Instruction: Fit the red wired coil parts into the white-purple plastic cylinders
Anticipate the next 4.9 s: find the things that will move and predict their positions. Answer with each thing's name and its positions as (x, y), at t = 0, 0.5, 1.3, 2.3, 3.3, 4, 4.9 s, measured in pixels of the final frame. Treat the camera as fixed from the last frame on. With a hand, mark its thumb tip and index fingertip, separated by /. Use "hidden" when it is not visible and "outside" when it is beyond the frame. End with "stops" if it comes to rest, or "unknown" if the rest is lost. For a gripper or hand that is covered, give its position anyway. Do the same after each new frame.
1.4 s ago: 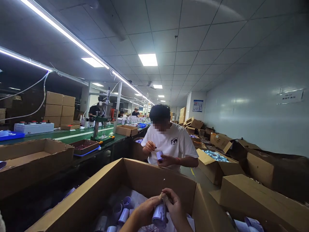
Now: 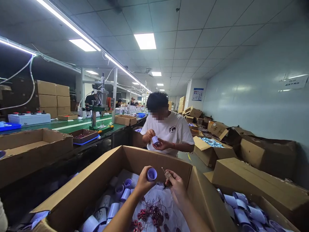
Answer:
white-purple plastic cylinder: (152, 175) (147, 171) (147, 171) (150, 173) (157, 180) stops
red wired coil: (168, 177) (165, 180) (155, 188) (155, 190) (159, 178) stops
left hand: (154, 181)/(154, 170) (151, 175)/(147, 166) (149, 175)/(148, 166) (151, 175)/(151, 167) (157, 182)/(160, 174) (156, 178)/(158, 173) (158, 178)/(159, 173)
right hand: (167, 173)/(166, 172) (163, 174)/(160, 173) (153, 190)/(150, 189) (153, 192)/(150, 191) (158, 180)/(158, 180) (157, 180)/(156, 178) (160, 179)/(155, 176)

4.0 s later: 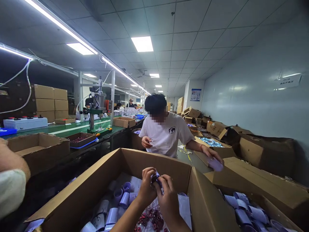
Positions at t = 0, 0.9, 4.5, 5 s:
left hand: (154, 181)/(156, 175) (156, 180)/(158, 175) (155, 203)/(146, 183) (152, 206)/(148, 187)

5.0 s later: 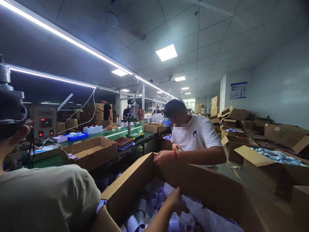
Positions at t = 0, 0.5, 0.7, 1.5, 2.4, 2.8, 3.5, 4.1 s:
white-purple plastic cylinder: (182, 203) (178, 202) (189, 203) (187, 200) (185, 182) (193, 190) (193, 189) (193, 188)
red wired coil: hidden (202, 201) (205, 200) (208, 202) (212, 200) (208, 199) (211, 197) (207, 194)
left hand: (190, 218)/(183, 196) (187, 198)/(188, 195) (197, 203)/(197, 191) (190, 181)/(197, 195) (188, 189)/(187, 172) (198, 197)/(198, 184) (199, 196)/(197, 181) (201, 194)/(197, 182)

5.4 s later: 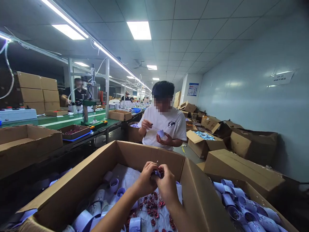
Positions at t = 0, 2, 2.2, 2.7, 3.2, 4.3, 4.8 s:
white-purple plastic cylinder: hidden (138, 174) (139, 180) (144, 185) (146, 180) (145, 177) (146, 165)
red wired coil: hidden hidden (155, 178) (156, 177) (160, 172) (165, 168) (160, 174)
left hand: (154, 182)/(159, 173) (139, 165)/(138, 171) (144, 171)/(142, 173) (156, 178)/(157, 176) (153, 167)/(152, 170) (146, 163)/(146, 170) (146, 170)/(148, 158)

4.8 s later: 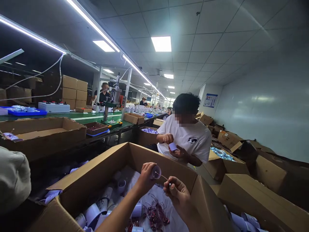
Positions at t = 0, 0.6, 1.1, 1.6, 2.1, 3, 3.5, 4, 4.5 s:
white-purple plastic cylinder: (155, 172) (158, 175) (161, 181) (162, 183) (164, 185) (246, 202) hidden hidden hidden
red wired coil: (169, 185) (168, 185) (163, 181) (162, 181) (164, 185) hidden hidden hidden hidden
white-purple plastic cylinder: hidden hidden hidden hidden hidden hidden hidden (148, 181) (144, 201)
left hand: (155, 178)/(158, 166) (161, 180)/(161, 169) (157, 185)/(165, 177) (162, 185)/(164, 176) (162, 190)/(166, 179) unknown
right hand: (171, 185)/(169, 182) (168, 183)/(166, 182) (158, 183)/(160, 182) (163, 183)/(163, 179) (162, 188)/(163, 178) (219, 186)/(214, 181) unknown

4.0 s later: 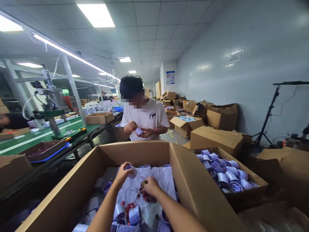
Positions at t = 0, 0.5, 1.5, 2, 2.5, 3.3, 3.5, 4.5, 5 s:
white-purple plastic cylinder: (130, 171) (132, 189) (137, 185) (135, 181) (135, 171) (135, 165) (136, 167) (134, 166) (137, 169)
red wired coil: hidden (145, 169) (144, 171) (141, 171) (148, 161) (144, 164) (143, 166) (142, 167) (141, 168)
left hand: (132, 170)/(132, 167) (144, 181)/(142, 178) (142, 165)/(148, 169) (136, 162)/(144, 164) (135, 163)/(137, 162) (139, 168)/(137, 157) (140, 172)/(139, 160) (136, 175)/(137, 161) (138, 176)/(143, 163)

